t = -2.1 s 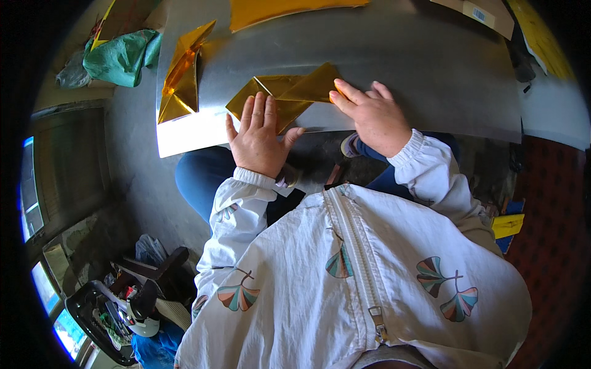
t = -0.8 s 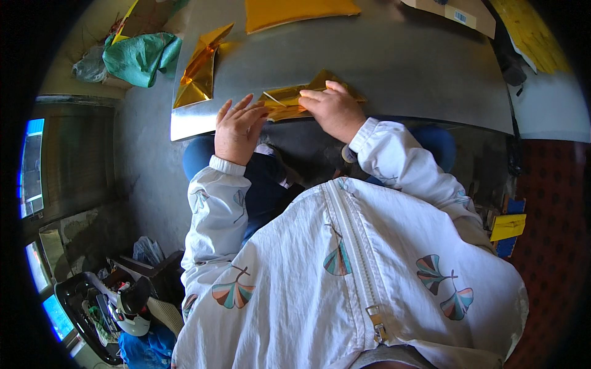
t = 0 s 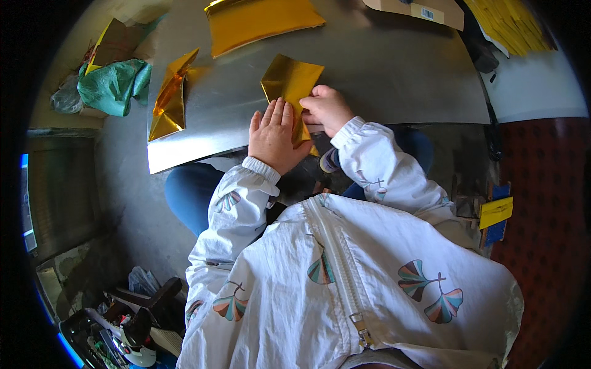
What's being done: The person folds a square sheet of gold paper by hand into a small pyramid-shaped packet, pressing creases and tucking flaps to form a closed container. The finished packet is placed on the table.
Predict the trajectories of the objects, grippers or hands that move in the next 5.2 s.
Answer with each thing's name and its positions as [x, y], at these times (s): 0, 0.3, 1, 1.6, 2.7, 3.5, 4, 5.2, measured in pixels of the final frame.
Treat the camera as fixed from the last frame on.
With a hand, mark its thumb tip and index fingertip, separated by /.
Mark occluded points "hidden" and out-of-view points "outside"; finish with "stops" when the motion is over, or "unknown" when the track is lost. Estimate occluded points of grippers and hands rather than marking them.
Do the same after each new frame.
partly folded gold foil paper: [295, 97] [293, 98] [279, 116] [275, 112] [276, 113] [273, 111] [273, 112] [272, 116]
left hand: [305, 139]/[288, 102] [283, 139]/[286, 105] [297, 138]/[293, 114] [287, 127]/[280, 121] [273, 124]/[272, 124] [272, 119]/[269, 119] [273, 117]/[269, 118] [277, 116]/[272, 104]
right hand: [300, 97]/[298, 96] [330, 93]/[320, 82] [325, 133]/[309, 117] [314, 112]/[316, 108] [327, 98]/[331, 99] [326, 96]/[334, 96] [326, 95]/[331, 94] [312, 109]/[302, 91]

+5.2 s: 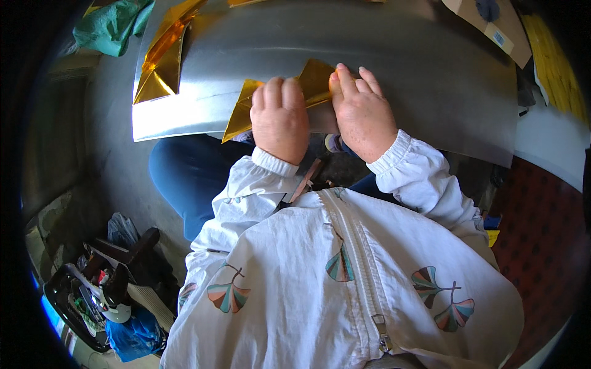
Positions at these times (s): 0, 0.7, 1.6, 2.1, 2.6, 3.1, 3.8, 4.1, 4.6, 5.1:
partly folded gold foil paper: [292, 95] [280, 94] [289, 92] [288, 93] [286, 94] [311, 96] [317, 93] [315, 88] [316, 85] [316, 83]
left hand: [297, 96]/[296, 80] [325, 158]/[300, 106] [306, 154]/[295, 109] [299, 154]/[289, 110] [244, 125]/[258, 98] [282, 136]/[300, 118] [290, 127]/[299, 112] [278, 121]/[279, 110] [285, 127]/[283, 116] [288, 130]/[283, 113]
right hand: [343, 99]/[335, 73] [348, 98]/[342, 72] [339, 110]/[360, 68] [307, 129]/[308, 87] [317, 107]/[309, 75] [309, 139]/[305, 113] [324, 128]/[317, 117] [320, 129]/[318, 119] [320, 125]/[321, 118] [317, 126]/[324, 124]

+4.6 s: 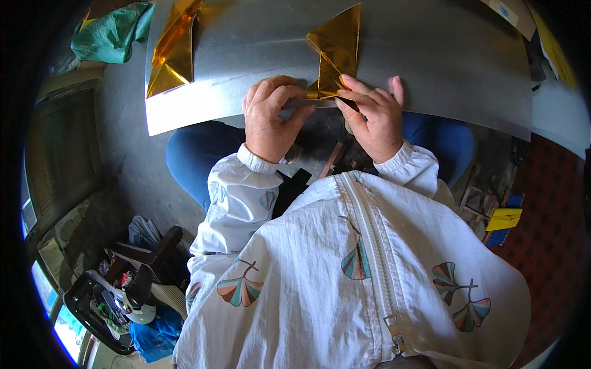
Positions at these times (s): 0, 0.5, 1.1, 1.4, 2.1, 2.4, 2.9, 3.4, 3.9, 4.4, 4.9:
partly folded gold foil paper: [334, 63] [334, 60] [334, 66] [333, 75] [333, 78] [333, 80] [335, 79] [333, 80] [336, 74] stops
left hand: [306, 107]/[303, 95] [310, 109]/[303, 92] [329, 119]/[332, 104] [327, 120]/[334, 108] [313, 113]/[330, 100] [303, 116]/[329, 100] [310, 114]/[331, 101] [307, 115]/[330, 101] [313, 117]/[335, 104] [313, 115]/[315, 96] [302, 108]/[297, 95]
right hand: [342, 102]/[342, 95] [340, 103]/[346, 102] [344, 110]/[343, 99] [344, 109]/[342, 101] [331, 113]/[329, 125] [334, 113]/[321, 121] [334, 124]/[325, 135] [325, 134]/[320, 140] [363, 130]/[362, 109] [346, 110]/[340, 97] [349, 111]/[344, 99]

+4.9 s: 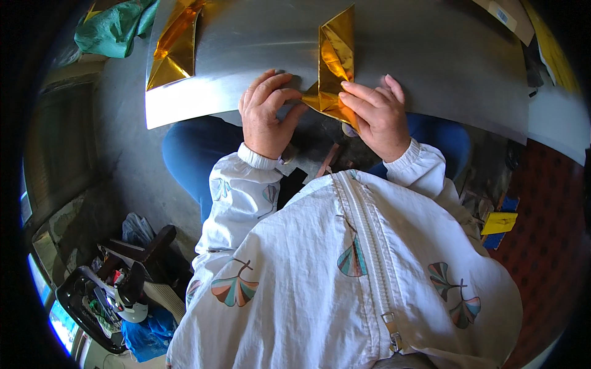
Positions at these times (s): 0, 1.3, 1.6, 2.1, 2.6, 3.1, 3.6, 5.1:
partly folded gold foil paper: [335, 72] [334, 57] [333, 59] [332, 71] [330, 65] [329, 57] [328, 56] [329, 50]
left hand: [301, 106]/[296, 92] [326, 106]/[320, 87] [330, 105]/[324, 93] [315, 113]/[321, 96] [316, 105]/[315, 95] [313, 106]/[304, 92] [314, 102]/[304, 93] [321, 92]/[312, 90]
right hand: [348, 110]/[343, 98] [344, 95]/[346, 92] [344, 98]/[345, 94] [345, 110]/[340, 99] [346, 108]/[341, 98] [344, 103]/[342, 97] [344, 101]/[344, 99] [346, 75]/[356, 54]

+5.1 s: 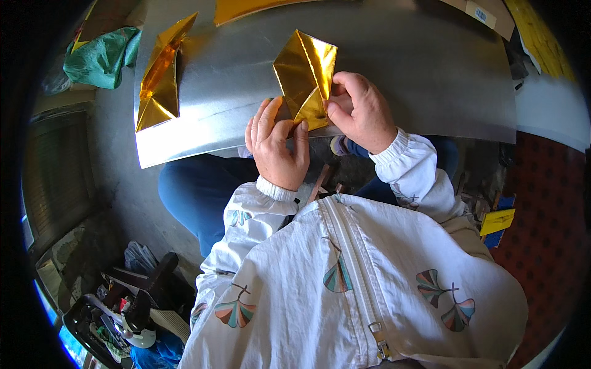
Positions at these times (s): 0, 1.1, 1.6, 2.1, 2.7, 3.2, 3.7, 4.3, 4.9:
partly folded gold foil paper: [306, 79] [293, 82] [288, 85] [291, 89] [293, 88] [290, 86] [291, 81] [288, 82] [295, 77]
left hand: [302, 123]/[293, 122] [299, 123]/[293, 121] [294, 132]/[286, 129] [283, 151]/[270, 146] [285, 141]/[281, 145] [282, 144]/[275, 144] [321, 146]/[305, 109] stops
right hand: [326, 103]/[332, 80] [323, 120]/[328, 111] [313, 118]/[322, 116] [313, 116]/[322, 114] [309, 116]/[321, 115] [309, 115]/[319, 116] [313, 114]/[320, 115] [313, 111]/[322, 110] [312, 117]/[307, 96]

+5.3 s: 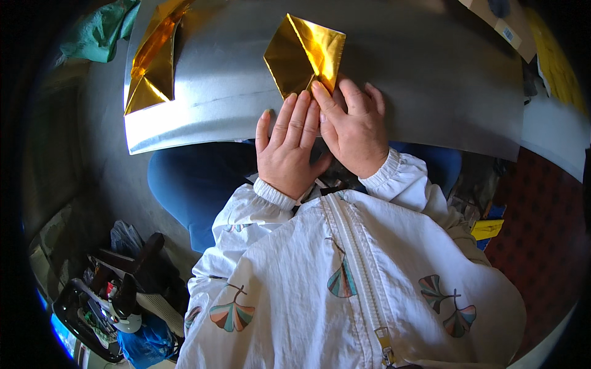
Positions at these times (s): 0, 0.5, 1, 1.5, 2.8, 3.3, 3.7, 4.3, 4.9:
partly folded gold foil paper: [304, 66] [298, 62] [297, 64] [296, 61] [315, 91] [318, 93] [307, 107] [317, 97] [328, 103]
left hand: [323, 148]/[317, 99] [313, 149]/[304, 97] [300, 152]/[300, 116] [310, 161]/[307, 117] [304, 153]/[300, 105] [310, 143]/[314, 108] [283, 137]/[297, 120] [274, 88]/[294, 68] [312, 129]/[327, 111]
right hand: [321, 115]/[317, 88] [316, 100]/[306, 72] [314, 96]/[305, 68] [314, 95]/[305, 70] [337, 122]/[323, 105] [334, 137]/[325, 108] [343, 142]/[342, 113] [321, 93]/[325, 111] [350, 134]/[336, 112]

